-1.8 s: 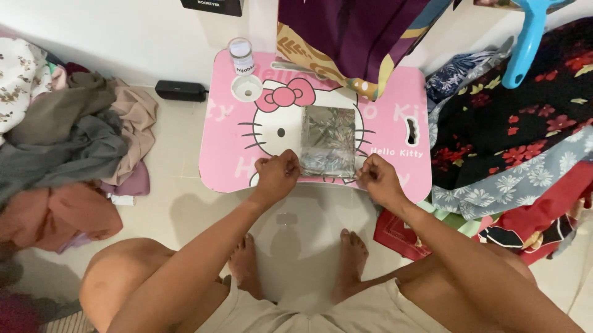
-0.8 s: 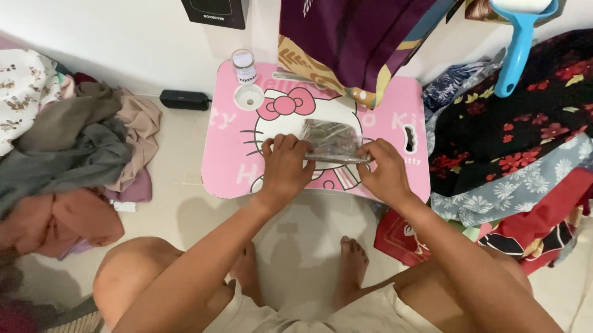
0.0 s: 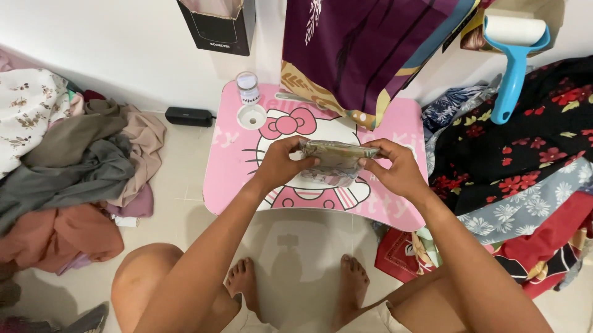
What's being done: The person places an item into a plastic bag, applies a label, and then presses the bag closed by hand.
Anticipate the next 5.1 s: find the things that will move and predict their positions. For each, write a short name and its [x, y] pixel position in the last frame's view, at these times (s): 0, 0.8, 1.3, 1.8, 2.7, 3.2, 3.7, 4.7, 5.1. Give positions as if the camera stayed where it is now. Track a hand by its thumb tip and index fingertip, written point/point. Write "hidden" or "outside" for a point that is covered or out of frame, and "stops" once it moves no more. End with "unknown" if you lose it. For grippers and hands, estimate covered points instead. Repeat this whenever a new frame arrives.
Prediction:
clear plastic bag with folded green patterned scarf: [334, 159] [317, 170] [308, 172] [309, 179] stops
left hand: [315, 164]/[315, 148] [320, 158]/[315, 136] [295, 126]/[287, 111] [292, 179]/[282, 161] [296, 183]/[283, 163] [298, 182]/[284, 161] [307, 179]/[301, 157] stops
right hand: [361, 163]/[361, 148] [334, 164]/[329, 140] [328, 157]/[329, 149] [328, 170]/[334, 164] [324, 167]/[336, 173] [322, 168]/[338, 155] [307, 177]/[310, 153] stops

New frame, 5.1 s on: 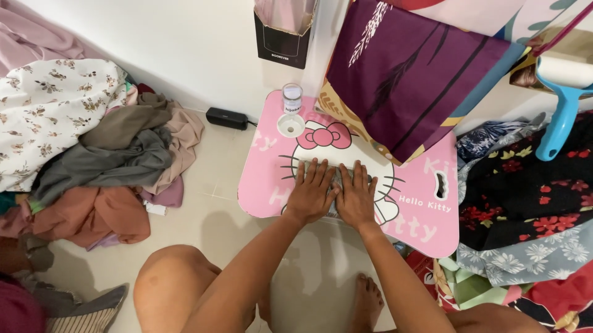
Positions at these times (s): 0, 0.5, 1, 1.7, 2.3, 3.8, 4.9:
left hand: [339, 189]/[333, 167] [338, 190]/[332, 168] [338, 190]/[332, 168] [337, 190]/[332, 168] [334, 189]/[330, 169] [329, 189]/[330, 166] [327, 194]/[329, 166]

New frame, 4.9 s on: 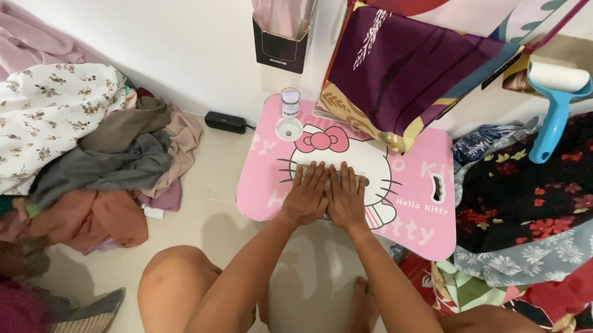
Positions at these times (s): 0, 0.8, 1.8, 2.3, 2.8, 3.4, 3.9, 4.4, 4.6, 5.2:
clear plastic bag with folded green patterned scarf: [328, 192] [328, 192] [328, 192] [328, 192] [328, 192] [326, 192] [328, 195] [329, 197] [330, 197] [341, 169]
left hand: [325, 197]/[326, 170] [326, 197]/[326, 170] [325, 197]/[326, 169] [325, 196]/[324, 169] [325, 197]/[325, 169] [325, 197]/[323, 170] [323, 201]/[322, 172] [322, 201]/[324, 172] [323, 200]/[324, 171] [341, 178]/[308, 140]
right hand: [327, 188]/[332, 167] [327, 187]/[331, 168] [326, 185]/[331, 167] [326, 186]/[332, 165] [325, 185]/[332, 166] [324, 185]/[332, 166] [348, 197]/[370, 183] [344, 195]/[363, 189] [346, 191]/[362, 188] [357, 171]/[356, 146]

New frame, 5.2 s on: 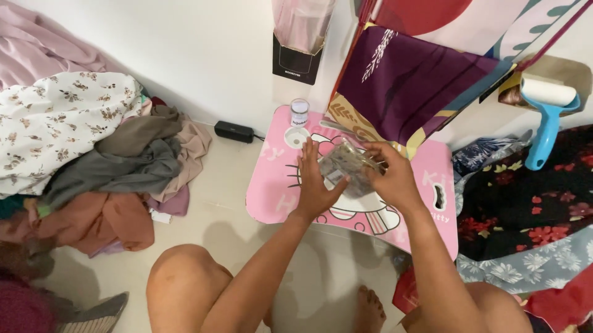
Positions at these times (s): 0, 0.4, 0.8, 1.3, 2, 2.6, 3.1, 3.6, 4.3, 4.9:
clear plastic bag with folded green patterned scarf: [348, 169] [350, 183] [357, 182] [358, 183] [357, 183] [358, 183] [358, 183] [357, 184] [358, 183] [381, 187]
left hand: [348, 178]/[317, 141] [352, 179]/[349, 147] [348, 175]/[349, 150] [350, 173]/[350, 161] [350, 169]/[349, 160] [349, 162]/[349, 159] [349, 163]/[349, 159] [349, 175]/[348, 162] [352, 176]/[350, 163] [381, 162]/[374, 156]
right hand: [364, 172]/[363, 148] [367, 182]/[359, 165] [375, 185]/[370, 171] [377, 187]/[374, 173] [380, 187]/[378, 175] [382, 184]/[378, 175] [384, 183]/[379, 176] [382, 194]/[379, 178] [383, 196]/[380, 180] [408, 188]/[411, 171]

